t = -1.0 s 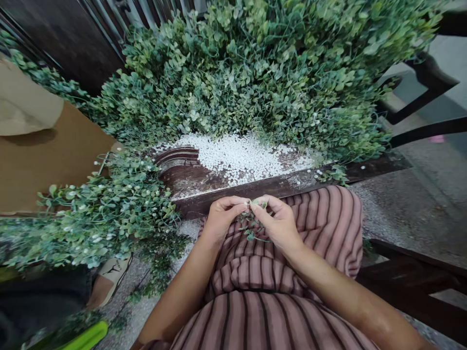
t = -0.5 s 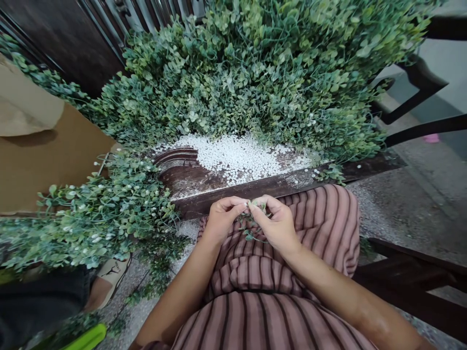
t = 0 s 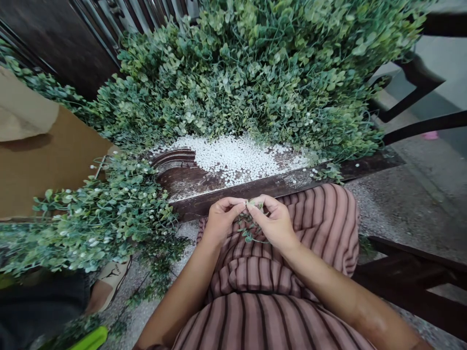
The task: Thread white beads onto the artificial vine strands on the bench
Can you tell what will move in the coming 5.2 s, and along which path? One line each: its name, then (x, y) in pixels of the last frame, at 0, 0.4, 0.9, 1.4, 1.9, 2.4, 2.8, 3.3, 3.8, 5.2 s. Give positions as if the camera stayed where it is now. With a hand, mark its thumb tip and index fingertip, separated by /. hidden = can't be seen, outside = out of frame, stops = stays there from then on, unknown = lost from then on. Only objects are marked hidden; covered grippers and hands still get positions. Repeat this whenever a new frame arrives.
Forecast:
green artificial vine sprig: (249, 221) (251, 205) (233, 205) (239, 201) (258, 193) (280, 184) (272, 182) (261, 189) (257, 194) (256, 199)
left hand: (249, 205)/(245, 203) (237, 204)/(232, 196) (246, 201)/(237, 195) (242, 200)/(236, 190) (238, 175)/(234, 172) (238, 154)/(240, 154) (235, 155)/(237, 155) (256, 178)/(250, 176) (254, 182)/(248, 182) (252, 182)/(253, 182)
right hand: (249, 205)/(251, 211) (252, 191)/(254, 195) (266, 188)/(262, 188) (244, 205)/(239, 196) (262, 181)/(259, 189) (289, 177)/(283, 180) (279, 177)/(276, 180) (263, 180)/(261, 183) (256, 185)/(258, 188) (256, 185)/(258, 188)

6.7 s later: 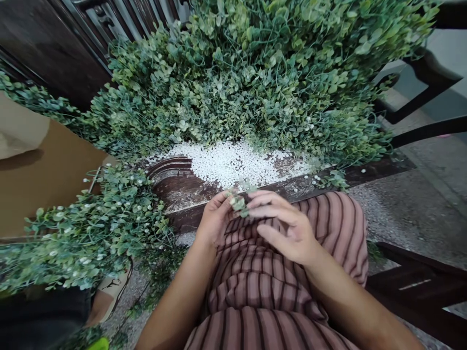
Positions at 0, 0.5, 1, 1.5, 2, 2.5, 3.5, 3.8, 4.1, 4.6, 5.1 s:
green artificial vine sprig: (239, 202) (246, 203) (246, 207) (254, 206) (250, 213) (251, 212) (259, 213) stops
left hand: (239, 198)/(237, 192) (243, 201)/(242, 195) (238, 205)/(242, 201) (221, 198)/(224, 193) (219, 185)/(221, 186) (251, 203)/(249, 198) (251, 207)/(249, 199) (252, 207)/(248, 201) (250, 208)/(247, 202) stops
right hand: (258, 224)/(249, 218) (254, 190)/(248, 198) (251, 199)/(245, 207) (260, 191)/(257, 200) (257, 195)/(256, 205) (252, 201)/(253, 208) (256, 210)/(254, 215) (255, 210)/(252, 216) (255, 211)/(253, 217) (255, 210)/(252, 216) (253, 211)/(250, 215)

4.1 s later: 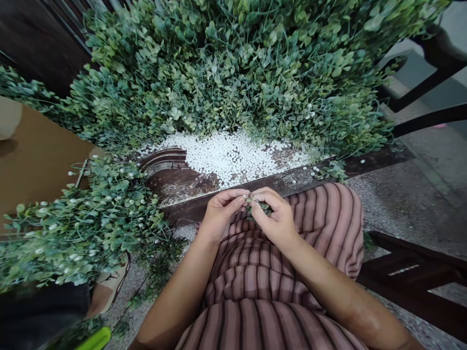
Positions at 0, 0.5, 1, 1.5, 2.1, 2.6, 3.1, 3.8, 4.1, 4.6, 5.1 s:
green artificial vine sprig: (257, 206) (257, 206) (256, 208) (256, 210) (138, 202) hidden hidden hidden hidden hidden hidden
green artificial vine sprig: hidden hidden hidden hidden hidden hidden (279, 127) (256, 170) (246, 173) (216, 166) (228, 180)
green artificial vine sprig: hidden hidden hidden hidden hidden hidden hidden (283, 165) (261, 177) (270, 159) (354, 60)
left hand: (248, 200)/(245, 194) (248, 200)/(247, 193) (249, 202)/(246, 197) (251, 204)/(248, 199) (129, 190)/(127, 187) unknown
right hand: (253, 203)/(250, 209) (253, 203)/(250, 209) (251, 203)/(247, 207) (250, 204)/(247, 209) (247, 200)/(244, 187) (245, 151)/(244, 146) (295, 138)/(289, 129) (266, 192)/(261, 174) (262, 187)/(258, 168) (288, 157)/(276, 157) (364, 70)/(375, 52)

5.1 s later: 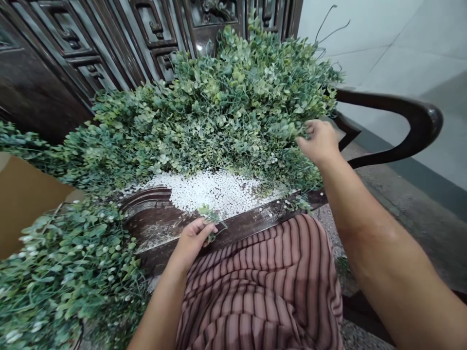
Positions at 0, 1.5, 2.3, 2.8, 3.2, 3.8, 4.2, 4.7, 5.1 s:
green artificial vine sprig: (209, 220) (225, 237) (223, 233) (228, 230) (229, 227) (237, 230) (231, 239) (229, 241) (227, 239)
left hand: (218, 224)/(214, 231) (228, 231)/(223, 232) (223, 231)/(226, 229) (228, 224)/(227, 226) (222, 220)/(223, 221) (207, 216)/(208, 216) (204, 223)/(207, 220) (203, 224)/(205, 220) (226, 234)/(223, 231)
right hand: (301, 137)/(304, 127) (223, 240)/(227, 232) (225, 234)/(233, 236) (224, 231)/(231, 228) (238, 215)/(237, 217) (244, 215)/(242, 223) (231, 229)/(233, 236) (232, 229)/(232, 241) (227, 234)/(228, 244)

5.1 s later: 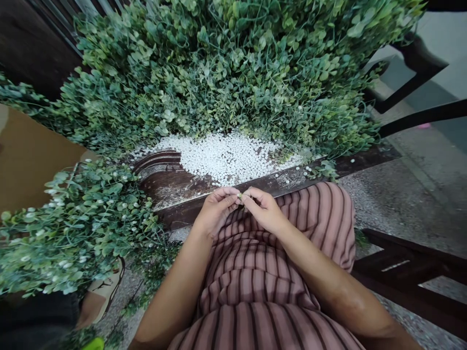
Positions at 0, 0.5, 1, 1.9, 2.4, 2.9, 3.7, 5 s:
green artificial vine sprig: (240, 201) (243, 200) (244, 200) (248, 200) (251, 203) (254, 205) (254, 208) (255, 202)
left hand: (240, 196)/(237, 193) (245, 197)/(244, 193) (246, 196)/(245, 191) (245, 199)/(243, 191) (246, 201)/(243, 193) (246, 204)/(244, 197) (248, 205)/(247, 201) (250, 207)/(246, 194)
right hand: (241, 196)/(241, 207) (244, 197)/(244, 208) (245, 198)/(245, 208) (246, 200)/(244, 208) (246, 205)/(246, 212) (248, 207)/(252, 216) (247, 208)/(251, 219) (265, 187)/(262, 199)

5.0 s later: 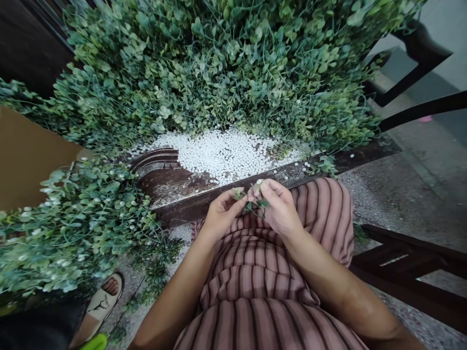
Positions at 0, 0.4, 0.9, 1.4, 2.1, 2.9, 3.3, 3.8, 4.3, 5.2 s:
left hand: (248, 204)/(244, 191) (247, 199)/(246, 192) (245, 193)/(243, 183) (195, 191)/(198, 190) (232, 198)/(228, 192) (239, 202)/(237, 197) (238, 202)/(236, 198) (239, 201)/(235, 198) (240, 199)/(235, 197) (240, 197)/(237, 195)
right hand: (262, 182)/(260, 195) (243, 198)/(239, 191) (242, 194)/(240, 195) (245, 195)/(247, 201) (241, 201)/(240, 203) (243, 203)/(244, 208) (243, 205)/(244, 210) (244, 207)/(245, 212) (246, 206)/(247, 211) (247, 204)/(248, 210)

